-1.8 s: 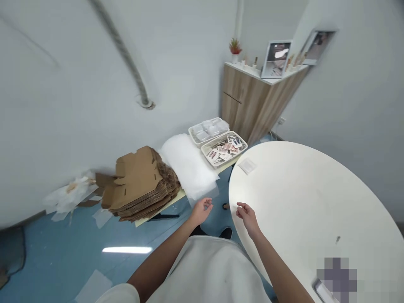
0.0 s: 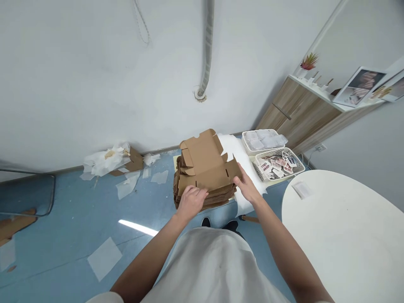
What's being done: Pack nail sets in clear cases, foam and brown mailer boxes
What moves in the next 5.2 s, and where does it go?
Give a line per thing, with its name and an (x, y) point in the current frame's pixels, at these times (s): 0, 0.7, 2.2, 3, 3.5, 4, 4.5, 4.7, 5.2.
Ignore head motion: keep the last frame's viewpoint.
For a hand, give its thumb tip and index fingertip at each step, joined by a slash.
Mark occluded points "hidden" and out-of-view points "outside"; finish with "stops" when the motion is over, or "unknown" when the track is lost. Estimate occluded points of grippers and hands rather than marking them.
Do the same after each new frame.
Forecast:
brown cardboard mailer box: (207, 163) (223, 173) (318, 250) (314, 250) (312, 249) (312, 248) (310, 247) stops
left hand: (206, 195)/(209, 194) (198, 187)/(190, 172) (314, 232)/(318, 227) (308, 259)/(317, 258) (314, 259)/(335, 251) (312, 262)/(337, 253) (303, 243)/(303, 219) (300, 232)/(296, 222) (313, 247)/(306, 234)
right hand: (232, 177)/(236, 164) (255, 185)/(254, 175) outside/(350, 298) (375, 281)/(366, 279) (368, 277)/(364, 282) (355, 279)/(375, 280) (322, 277)/(346, 267) (320, 276)/(347, 269) (315, 274)/(344, 267)

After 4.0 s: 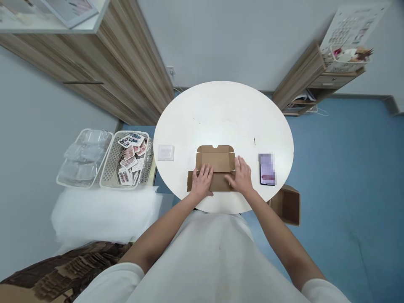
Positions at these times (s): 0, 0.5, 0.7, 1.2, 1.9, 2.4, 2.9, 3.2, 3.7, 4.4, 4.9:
brown cardboard mailer box: (215, 170) (215, 171) (215, 170) (215, 173) (212, 174) (211, 174) (211, 174) (211, 174) (216, 177) (223, 170) (227, 162)
left hand: (212, 194)/(215, 169) (199, 194)/(185, 177) (193, 187)/(188, 180) (202, 189)/(197, 181) (195, 188)/(195, 184) (203, 200)/(194, 172) (205, 201)/(200, 173) (205, 202)/(201, 173) (208, 206)/(205, 177) (215, 195)/(206, 175) (218, 185)/(214, 170)
right hand: (227, 176)/(233, 160) (223, 193)/(223, 171) (222, 193)/(223, 171) (220, 196)/(222, 172) (216, 202)/(219, 173) (217, 200)/(219, 173) (229, 190)/(243, 175) (231, 185)/(232, 179) (232, 190)/(232, 186) (235, 189)/(237, 175) (240, 181)/(241, 169)

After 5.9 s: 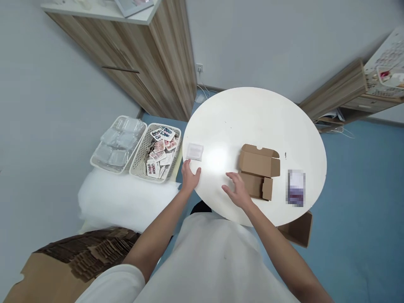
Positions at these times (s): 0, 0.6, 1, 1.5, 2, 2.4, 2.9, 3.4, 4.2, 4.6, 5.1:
foam-wrapped nail case: (195, 151) (199, 157) (228, 175) (259, 185) (256, 184) (261, 185) (261, 187) (261, 187) hidden hidden hidden
brown cardboard mailer box: (258, 173) (258, 173) (258, 173) (258, 173) (258, 173) (258, 172) (257, 173) (259, 180) (252, 191) stops
left hand: (200, 169)/(191, 159) (195, 161)/(193, 155) (222, 178)/(221, 170) (255, 192)/(252, 180) (254, 195)/(248, 182) (254, 190)/(252, 181) (244, 156)/(246, 162) (237, 161)/(244, 163) (238, 192)/(238, 181) (236, 201)/(240, 189) (236, 206)/(240, 188)
right hand: (225, 186)/(227, 174) (201, 162)/(204, 156) (234, 185)/(235, 176) (263, 196)/(263, 186) (256, 197)/(253, 188) (271, 190)/(268, 181) (293, 163)/(273, 166) (297, 176)/(277, 172) (267, 200)/(265, 191) (259, 208)/(262, 197) (259, 215)/(262, 198)

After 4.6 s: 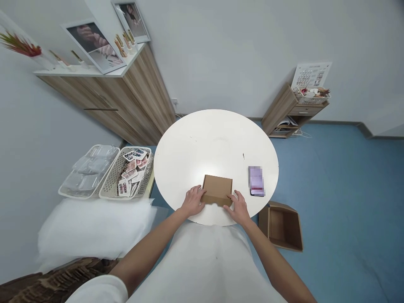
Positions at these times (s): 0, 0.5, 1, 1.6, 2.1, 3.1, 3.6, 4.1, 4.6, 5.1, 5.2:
brown cardboard mailer box: (217, 190) (217, 190) (217, 188) (217, 187) (217, 189) (212, 195) (214, 200) (240, 208) (314, 246) (324, 238) hidden
left hand: (204, 203)/(207, 191) (204, 207)/(206, 190) (205, 190)/(204, 180) (205, 188)/(204, 178) (202, 183)/(203, 180) (200, 200)/(200, 195) (204, 204)/(201, 191) (231, 213)/(227, 194) (303, 243)/(301, 220) (302, 236)/(305, 219) (287, 226)/(288, 209)
right hand: (226, 206)/(228, 195) (227, 212)/(229, 196) (233, 193)/(232, 184) (233, 187)/(231, 181) (233, 189)/(231, 184) (224, 204)/(228, 195) (225, 209)/(229, 199) (250, 221)/(256, 210) (319, 264)/(329, 265) (310, 254)/(319, 249) (301, 244)/(307, 236)

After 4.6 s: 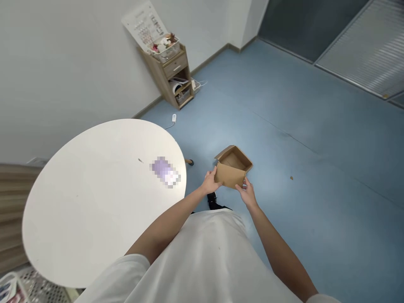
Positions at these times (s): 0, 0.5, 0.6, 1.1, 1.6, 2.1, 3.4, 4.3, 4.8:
brown cardboard mailer box: (230, 176) (229, 166) hidden hidden hidden hidden hidden hidden hidden
card of dark red press-on nails: outside outside outside outside outside outside outside (98, 257) (93, 259)
left hand: (222, 183)/(215, 167) (214, 182)/(211, 167) (200, 188)/(195, 173) (115, 261)/(107, 248) outside outside outside (91, 268)/(91, 257) (89, 271)/(88, 255)
right hand: (237, 185)/(245, 175) (227, 186)/(232, 176) (216, 189)/(218, 177) (133, 234)/(134, 219) (70, 302)/(72, 293) outside outside (111, 253)/(99, 245) (102, 262)/(101, 242)

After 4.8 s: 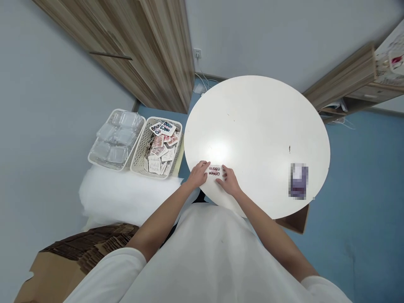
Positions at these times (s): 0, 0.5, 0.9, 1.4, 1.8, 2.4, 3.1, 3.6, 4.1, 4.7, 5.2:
card of dark red press-on nails: (214, 171) (212, 172) (211, 170) (212, 168) (211, 164) (202, 158) stops
left hand: (206, 174)/(212, 164) (201, 181)/(210, 172) (203, 184)/(209, 174) (199, 179)/(205, 168) (201, 182)/(207, 171) (196, 174)/(199, 163) (195, 172)/(198, 162) (197, 178)/(198, 167) (187, 198)/(188, 187) (142, 201)/(131, 186) (120, 166)/(114, 162)
right hand: (218, 180)/(223, 166) (215, 178)/(218, 163) (214, 191)/(214, 176) (220, 184)/(218, 171) (213, 182)/(214, 170) (203, 174)/(204, 163) (203, 172)/(203, 161) (212, 177)/(211, 163) (212, 191)/(205, 183) (160, 190)/(157, 183) (121, 160)/(119, 155)

